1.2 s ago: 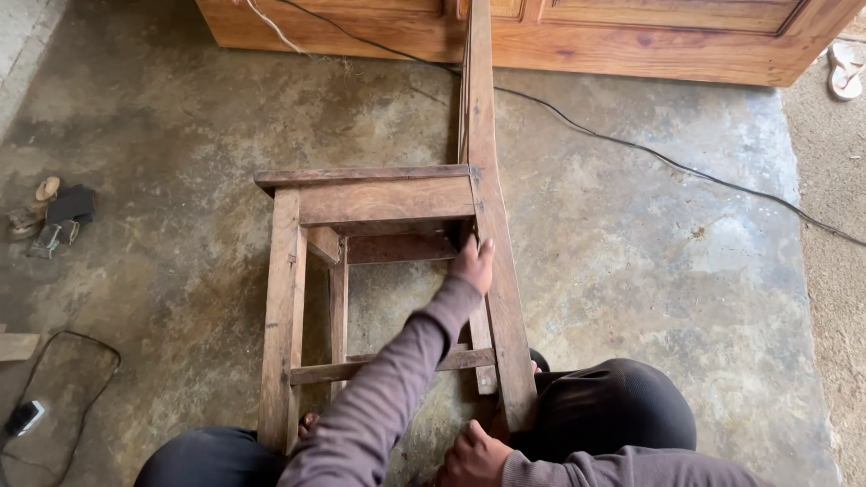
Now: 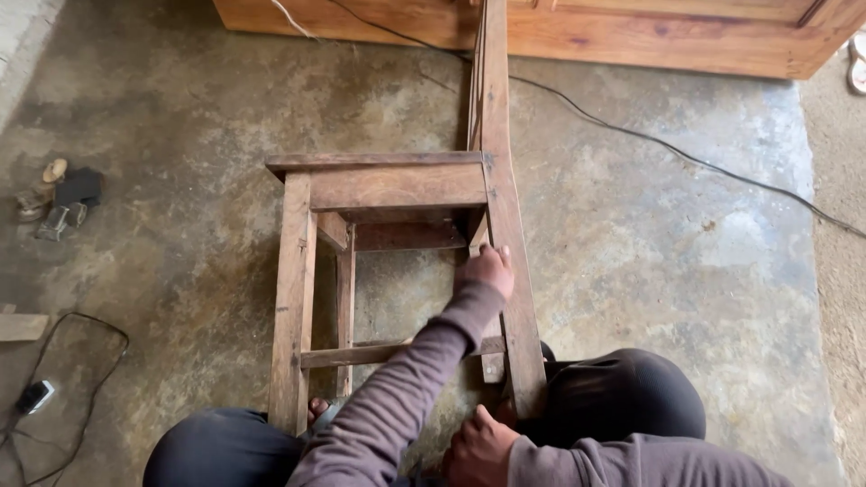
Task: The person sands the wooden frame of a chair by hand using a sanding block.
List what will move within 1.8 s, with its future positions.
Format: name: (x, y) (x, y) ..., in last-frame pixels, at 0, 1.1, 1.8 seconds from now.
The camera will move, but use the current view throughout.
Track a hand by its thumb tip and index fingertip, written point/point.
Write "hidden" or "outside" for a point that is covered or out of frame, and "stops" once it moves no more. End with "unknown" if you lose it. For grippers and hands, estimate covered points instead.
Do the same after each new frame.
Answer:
small brown sanding block: (484, 252) (478, 229) (487, 265)
left hand: (504, 250)/(492, 268) (503, 235)/(465, 223) (508, 274)/(473, 248)

